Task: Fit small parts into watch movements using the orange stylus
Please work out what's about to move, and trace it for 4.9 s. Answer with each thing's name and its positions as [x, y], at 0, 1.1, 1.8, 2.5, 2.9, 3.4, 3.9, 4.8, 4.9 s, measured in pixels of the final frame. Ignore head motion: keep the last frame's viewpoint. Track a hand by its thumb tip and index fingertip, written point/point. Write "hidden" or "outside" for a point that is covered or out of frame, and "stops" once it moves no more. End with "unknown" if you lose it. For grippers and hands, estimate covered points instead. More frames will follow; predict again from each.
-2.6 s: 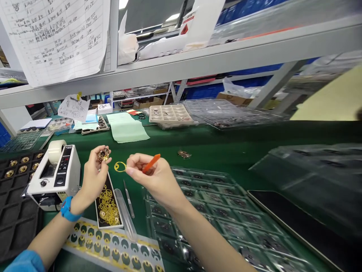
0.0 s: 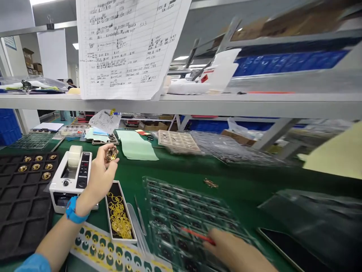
orange stylus: [198, 236] [179, 169] [163, 172] [161, 170] [156, 169] [157, 202] [168, 201] [173, 209] [173, 207]
rose-gold watch case: [111, 154] [152, 174] [144, 173] [141, 171] [141, 171] [131, 168] [143, 178] [146, 182] [147, 182]
small grey watch movement: hidden [153, 175] [145, 173] [140, 171] [141, 170] hidden hidden hidden hidden
left hand: [115, 160]/[116, 147] [152, 181]/[159, 162] [149, 177]/[153, 164] [146, 171]/[143, 165] [143, 172]/[144, 168] [133, 169]/[127, 170] [145, 180]/[148, 171] [146, 184]/[151, 176] [145, 184]/[150, 175]
right hand: [205, 235]/[211, 246] [158, 172]/[161, 183] [151, 171]/[153, 181] [147, 172]/[146, 173] [145, 172]/[153, 180] [148, 176]/[145, 175] [151, 177]/[147, 175] [153, 179]/[149, 180] [153, 179]/[149, 180]

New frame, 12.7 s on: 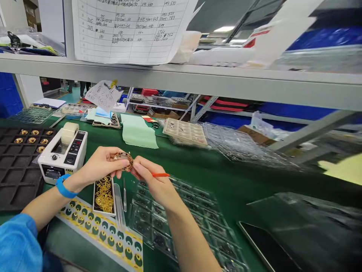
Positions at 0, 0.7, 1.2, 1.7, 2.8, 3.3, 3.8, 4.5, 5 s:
orange stylus: [158, 175] [155, 172] [166, 169] [178, 166] [152, 163] [156, 160] [150, 166] [127, 143] [188, 146]
rose-gold watch case: [125, 161] [130, 162] [142, 159] [157, 157] [126, 169] [129, 166] [125, 177] [128, 150] [128, 150]
left hand: [133, 163]/[128, 166] [127, 160]/[132, 153] [52, 175]/[62, 184] [72, 167]/[70, 172] [126, 168]/[113, 177] [113, 152]/[109, 157] [139, 191]/[140, 172] [44, 146]/[40, 146] [45, 144]/[41, 147]
right hand: [135, 161]/[139, 178] [129, 158]/[131, 175] unknown

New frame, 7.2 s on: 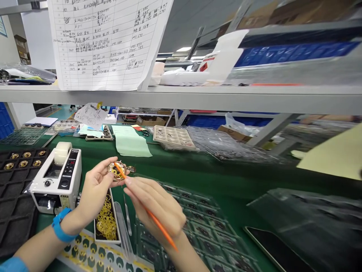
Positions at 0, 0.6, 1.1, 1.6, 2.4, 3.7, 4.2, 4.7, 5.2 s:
orange stylus: [146, 206] [187, 194] [146, 203] [145, 196] [125, 176] [134, 174] [261, 224] outside [209, 258]
rose-gold watch case: [118, 171] [115, 172] [114, 174] [124, 180] [104, 156] [99, 152] [104, 154] [110, 156] [104, 159]
left hand: [120, 170]/[119, 158] [124, 173]/[120, 166] [122, 173]/[120, 169] [124, 187]/[134, 169] [106, 164]/[106, 148] [103, 160]/[103, 144] [115, 162]/[108, 144] [117, 165]/[113, 147] [112, 167]/[107, 150]
right hand: [126, 189]/[118, 181] [161, 176]/[151, 173] [136, 182]/[126, 181] [132, 176]/[129, 179] [119, 179]/[120, 184] [127, 176]/[122, 178] [230, 208]/[215, 206] outside [217, 263]/[228, 270]

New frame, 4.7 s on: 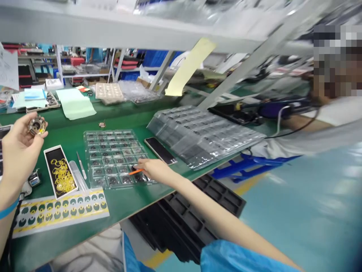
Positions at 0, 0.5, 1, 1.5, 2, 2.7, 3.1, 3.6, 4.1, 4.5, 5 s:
orange stylus: [136, 172] [130, 167] [85, 112] [72, 123] [69, 125] [60, 136] [60, 129] [54, 136] [63, 147] [64, 152] [66, 158]
rose-gold watch case: [37, 125] [35, 131] [35, 136] [43, 136] [45, 136] [40, 138] [41, 139] [46, 141] [37, 140] [41, 144] [39, 147]
small grey watch movement: hidden hidden [76, 114] [47, 136] [45, 137] [38, 138] [39, 137] hidden hidden hidden hidden
left hand: [49, 132]/[38, 113] [44, 136]/[37, 120] [37, 140]/[39, 123] [44, 144]/[42, 122] [49, 144]/[46, 125] [43, 137]/[41, 132] [45, 137]/[44, 133] [49, 143]/[57, 140] [43, 138]/[45, 135] [44, 144]/[47, 132] [42, 150]/[46, 136]
right hand: [140, 169]/[135, 172] [133, 167]/[137, 167] [72, 117]/[72, 128] [52, 132]/[52, 137] [50, 132]/[50, 139] [50, 136]/[48, 138] [48, 135]/[49, 139] [49, 135]/[48, 137] [47, 136]/[38, 138] [47, 138]/[39, 143] [48, 139]/[42, 144]

